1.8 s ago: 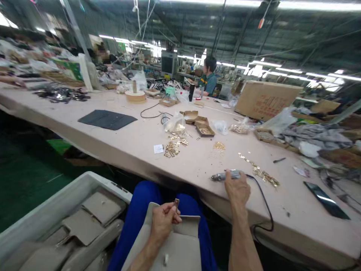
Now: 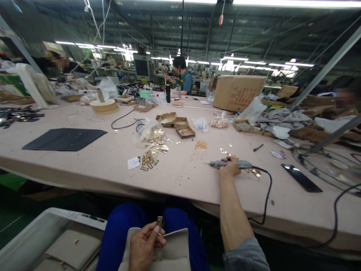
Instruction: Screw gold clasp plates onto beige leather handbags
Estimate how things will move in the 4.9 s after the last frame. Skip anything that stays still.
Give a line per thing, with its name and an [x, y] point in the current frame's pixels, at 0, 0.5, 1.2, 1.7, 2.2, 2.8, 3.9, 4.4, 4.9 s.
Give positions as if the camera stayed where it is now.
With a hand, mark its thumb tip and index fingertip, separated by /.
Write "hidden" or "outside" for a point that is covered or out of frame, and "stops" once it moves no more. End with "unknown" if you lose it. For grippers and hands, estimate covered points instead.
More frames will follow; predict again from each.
grey electric screwdriver: [231, 164] [234, 166] [234, 166] [234, 167] [218, 182] [181, 214] [168, 221] [212, 190] [236, 162]
beige leather handbag: [166, 253] [167, 254] [167, 256] [166, 258] outside outside outside [164, 263] [165, 260]
gold clasp plate: [160, 221] [159, 222] [159, 223] [159, 223] [160, 222] [156, 229] hidden [158, 226] [158, 226]
left hand: [162, 225]/[163, 226] [161, 226]/[162, 226] [162, 226]/[163, 228] [161, 226]/[162, 227] [161, 227]/[163, 231] [158, 230]/[161, 234] [161, 233]/[163, 238] [159, 230]/[162, 229] [159, 229]/[161, 228]

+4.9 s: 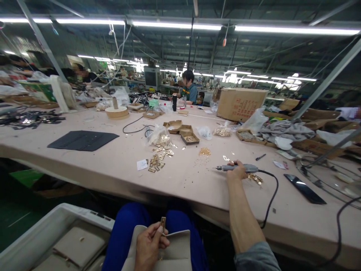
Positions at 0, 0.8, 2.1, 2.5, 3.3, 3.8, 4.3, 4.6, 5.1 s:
grey electric screwdriver: [237, 168] [232, 169] [234, 170] [234, 182] [181, 214] [178, 215] [177, 214] [177, 214] [169, 219]
beige leather handbag: [169, 254] [171, 249] [168, 254] outside outside outside outside outside outside
right hand: [238, 157]/[241, 165] [233, 161]/[236, 167] [235, 161]/[238, 168] [229, 173]/[232, 176] [173, 203]/[176, 206] [168, 204]/[172, 207] [167, 203]/[173, 205] [167, 203]/[172, 205] [156, 211]/[161, 214]

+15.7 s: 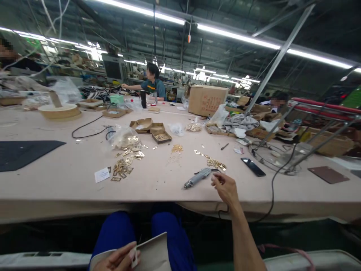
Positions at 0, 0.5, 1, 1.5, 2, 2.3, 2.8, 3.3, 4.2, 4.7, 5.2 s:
beige leather handbag: hidden hidden [162, 254] [167, 268] outside outside outside outside outside outside outside
gold clasp plate: hidden hidden [217, 170] [211, 182] [211, 185] [192, 211] [157, 256] [154, 259] [156, 256] [157, 258] [157, 245]
right hand: [214, 177]/[214, 175] [225, 167]/[225, 166] [220, 174]/[219, 172] [215, 184]/[214, 183] [214, 186]/[212, 184] [195, 210]/[190, 206] [158, 246]/[156, 248] [157, 247]/[153, 250] [154, 264]/outside [157, 262]/outside [159, 250]/[160, 248]

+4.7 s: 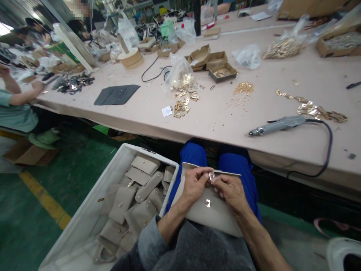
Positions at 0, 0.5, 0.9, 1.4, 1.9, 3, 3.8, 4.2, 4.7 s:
gold clasp plate: [212, 177] [213, 170] [212, 173] [213, 172] [213, 172] [214, 173] [214, 174] stops
left hand: [212, 176]/[214, 171] [212, 172]/[218, 177] [213, 176]/[215, 185] [213, 175]/[215, 182] [213, 176]/[213, 183] [213, 171]/[213, 184] [213, 172]/[213, 184] [214, 172]/[213, 185] [218, 177]/[216, 176]
right hand: [212, 179]/[214, 187] [216, 174]/[216, 173] [212, 168]/[214, 175] [213, 171]/[213, 175] [216, 166]/[214, 175] [214, 172]/[212, 173] [214, 172]/[213, 175] [214, 175]/[212, 174] [213, 168]/[212, 172]

